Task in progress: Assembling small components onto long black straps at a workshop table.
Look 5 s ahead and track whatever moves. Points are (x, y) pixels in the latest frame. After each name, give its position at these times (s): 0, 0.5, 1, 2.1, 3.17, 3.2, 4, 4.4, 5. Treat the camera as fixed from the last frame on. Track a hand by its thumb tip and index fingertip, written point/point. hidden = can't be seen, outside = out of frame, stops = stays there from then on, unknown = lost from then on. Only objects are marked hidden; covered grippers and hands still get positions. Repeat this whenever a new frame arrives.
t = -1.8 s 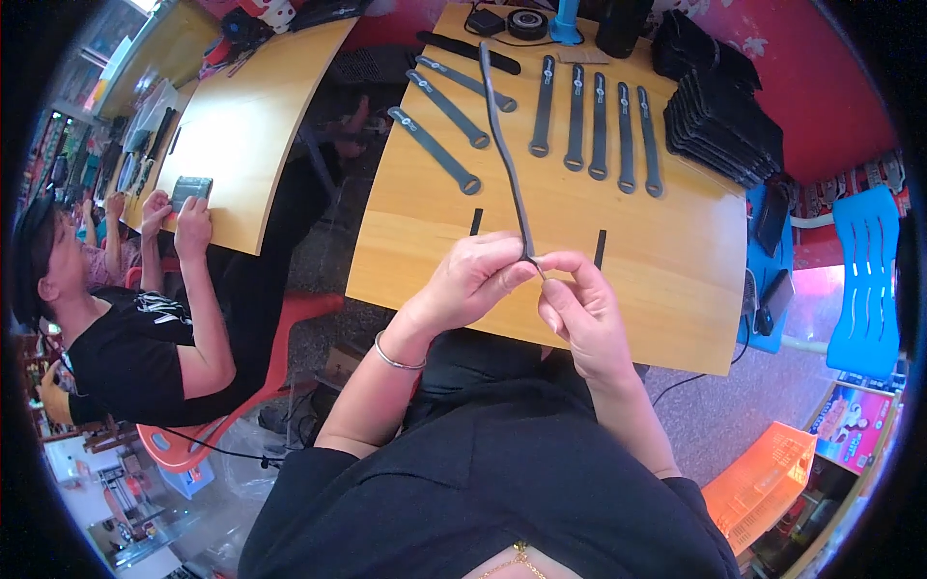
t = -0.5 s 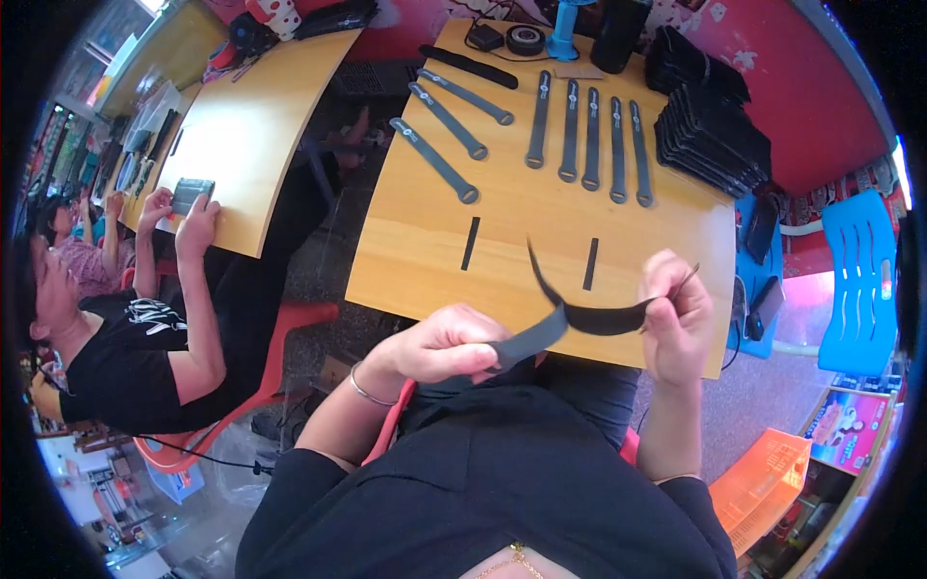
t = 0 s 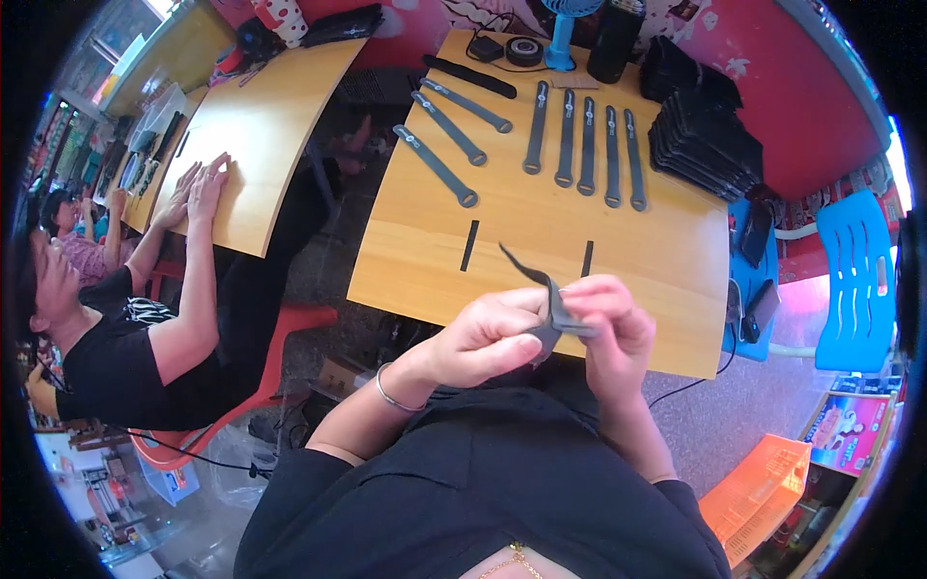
black hook-and-loop strap with logo: (550, 316) (567, 351) (266, 203) (384, 218) (413, 237) (410, 236) (426, 206) stops
black hook-and-loop strap with logo: (555, 294) (615, 313) (767, 276) hidden (696, 258) (695, 258) (697, 249) stops
left hand: (540, 344)/(532, 360) (526, 380)/(492, 393) (246, 270)/(281, 296) (393, 224)/(415, 216) (421, 248)/(410, 233) (419, 246)/(407, 228) (432, 216)/(425, 187) (424, 212)/(421, 184) (543, 286)/(543, 275)
right hand: (571, 320)/(572, 286) (658, 284)/(643, 269) (820, 264)/(818, 252) unknown

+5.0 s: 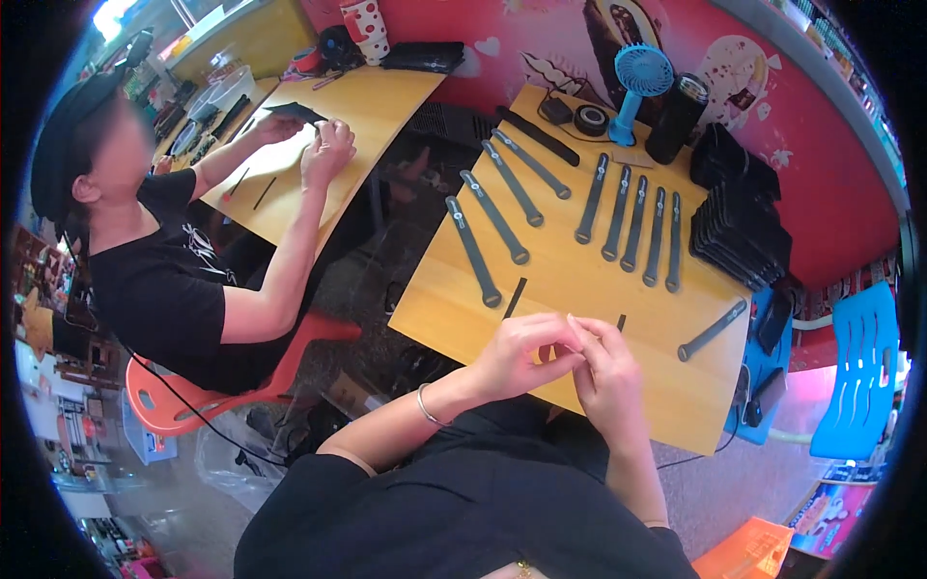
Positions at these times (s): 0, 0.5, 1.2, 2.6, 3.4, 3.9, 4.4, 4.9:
small thin screwdriver: hidden (419, 213) (404, 202) (391, 204) (309, 192) stops
left hand: (578, 350)/(580, 340) (390, 235)/(395, 237) (396, 230)/(412, 238) (406, 232)/(417, 222) (404, 228)/(417, 223) (660, 488)/(700, 460) (658, 551)/(681, 576) (537, 382)/(547, 371)
right hand: (585, 353)/(582, 315) (693, 350)/(708, 327) (694, 348)/(695, 343) (697, 347)/(695, 342) (696, 347)/(692, 347) (691, 349)/(688, 348) (693, 344)/(691, 343) (691, 341)/(692, 339)

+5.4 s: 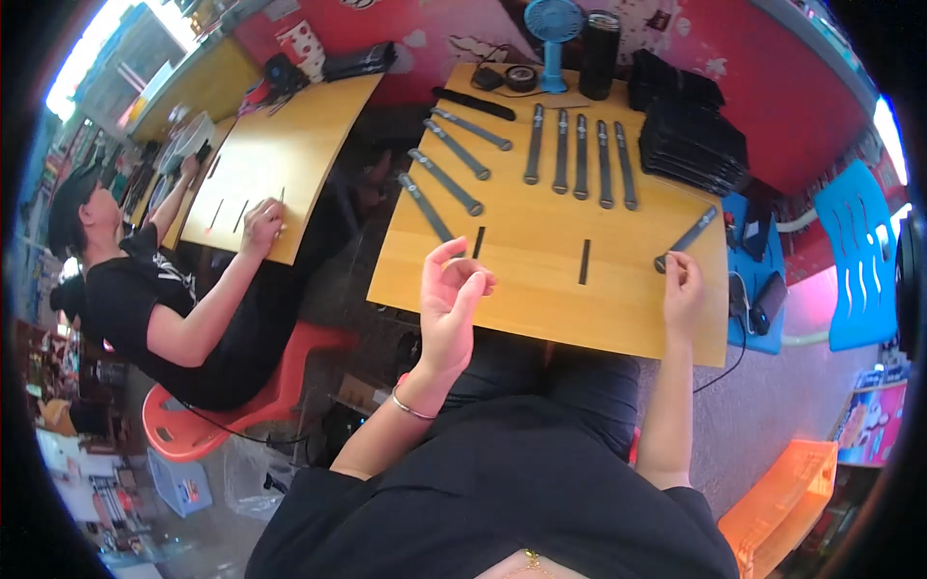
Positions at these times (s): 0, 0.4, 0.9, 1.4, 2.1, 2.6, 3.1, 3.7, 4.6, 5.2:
black hook-and-loop strap with logo: (688, 237) (688, 237) (679, 261) (680, 269) (527, 278) (535, 245) (532, 227) (533, 231) stops
left hand: (486, 273)/(469, 235) (471, 257)/(454, 205) (458, 244)/(448, 191) (448, 237)/(437, 187) (511, 271)/(517, 252) (488, 236)/(494, 227) (480, 222)/(483, 214) stops
right hand: (674, 256)/(677, 253) (707, 247)/(708, 241) (698, 269)/(699, 248) (689, 281)/(698, 270) (551, 294)/(552, 280) (584, 264)/(590, 257) (603, 240)/(598, 232) (604, 242)/(603, 232) stops

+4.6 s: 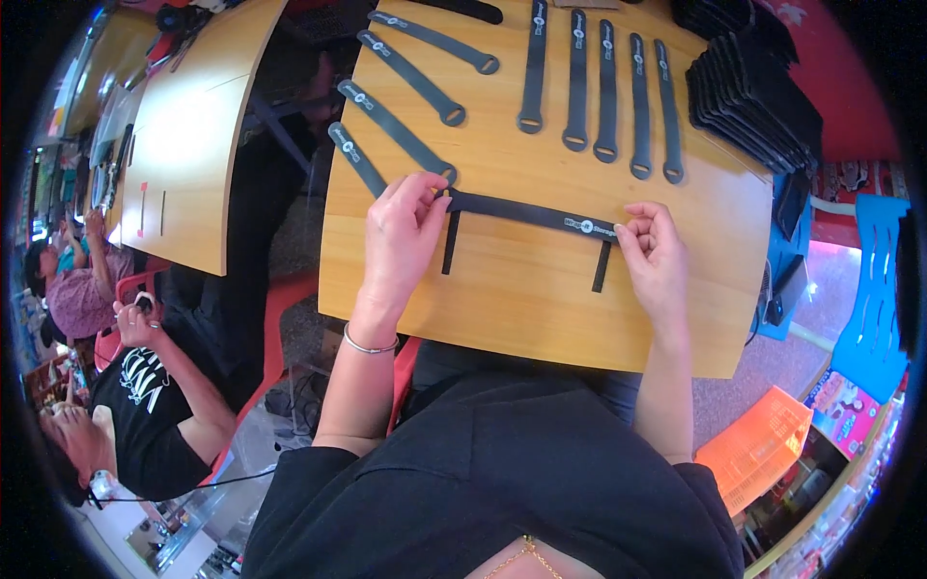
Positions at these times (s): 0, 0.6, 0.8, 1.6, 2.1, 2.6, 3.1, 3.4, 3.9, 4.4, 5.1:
black hook-and-loop strap with logo: (369, 175) (369, 175) (369, 175) (369, 175) (369, 175) (369, 175) (370, 118) (402, 181) (365, 160) (714, 230) (746, 260)
black hook-and-loop strap with logo: (398, 132) (398, 132) (398, 132) (398, 132) (398, 132) (393, 128) (399, 124) (376, 117) (306, 130) (219, 166) (506, 302)
left hand: (448, 196)/(444, 183) (446, 196)/(444, 185) (446, 196)/(444, 185) (444, 195)/(440, 185) (476, 227)/(475, 217) (433, 179)/(449, 159) (426, 159)/(429, 155) (387, 120)/(386, 110) (314, 140)/(299, 130) (124, 224)/(123, 215) (453, 275)/(432, 261)
right hand: (623, 225)/(634, 209) (620, 227)/(632, 209) (620, 226)/(632, 208) (625, 228)/(635, 212) (535, 254)/(515, 214) (471, 256)/(455, 209) (468, 259)/(456, 210) (464, 250)/(453, 204) (376, 177)/(376, 138) (721, 264)/(716, 249) (571, 348)/(566, 312)

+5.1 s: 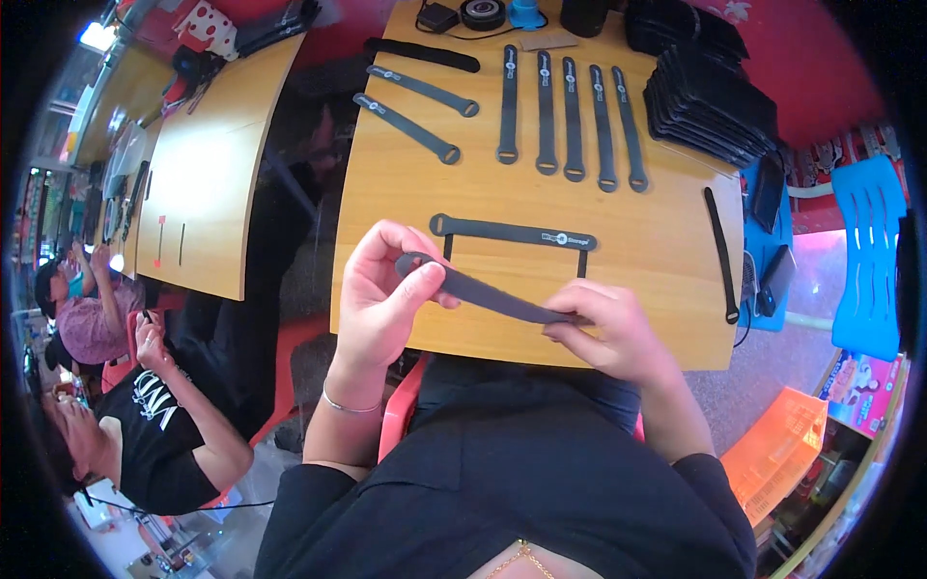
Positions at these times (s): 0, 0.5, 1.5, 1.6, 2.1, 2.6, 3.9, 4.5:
black hook-and-loop strap with logo: (492, 297) (518, 253) (512, 242) stops
left hand: (444, 267)/(427, 256) (446, 243)/(447, 238) (434, 230)/(433, 222) stops
right hand: (553, 335)/(546, 303) (604, 264)/(599, 252) (607, 250)/(606, 236) (605, 251)/(611, 238) (604, 249)/(617, 241) stops

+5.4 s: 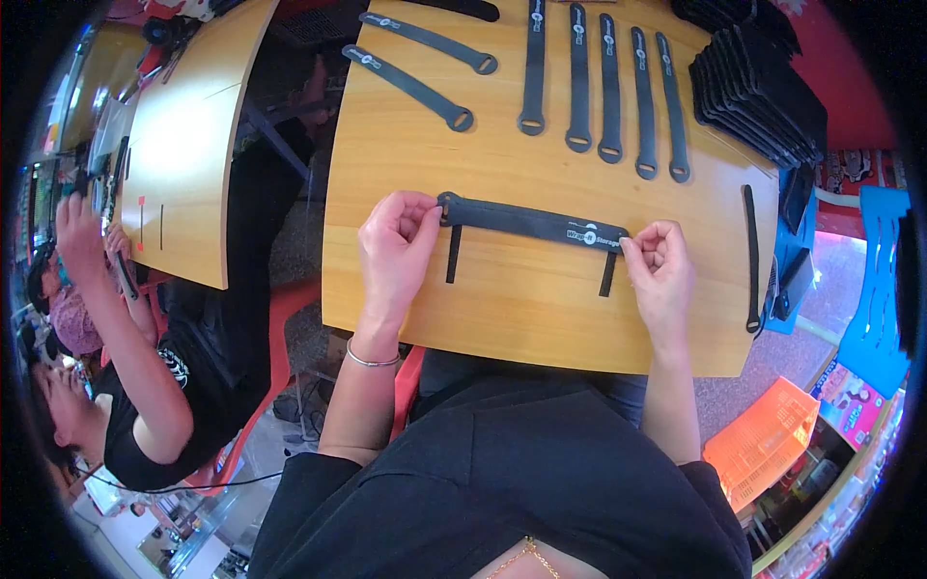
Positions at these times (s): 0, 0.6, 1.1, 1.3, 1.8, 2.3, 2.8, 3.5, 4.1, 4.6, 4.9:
black hook-and-loop strap with logo: (529, 224) (532, 225) (516, 224) (530, 235) (351, 251) (160, 281) (286, 244) (346, 268) (340, 273) (322, 283) (420, 312)
left hand: (437, 208)/(434, 202) (561, 266)/(562, 224) (575, 242)/(574, 229) (521, 235)/(515, 226) (269, 260)/(258, 259) (126, 344)/(123, 341) (306, 239)/(301, 219) (448, 209)/(443, 189) (446, 209)/(438, 190) (424, 235)/(403, 159) (495, 300)/(498, 212)

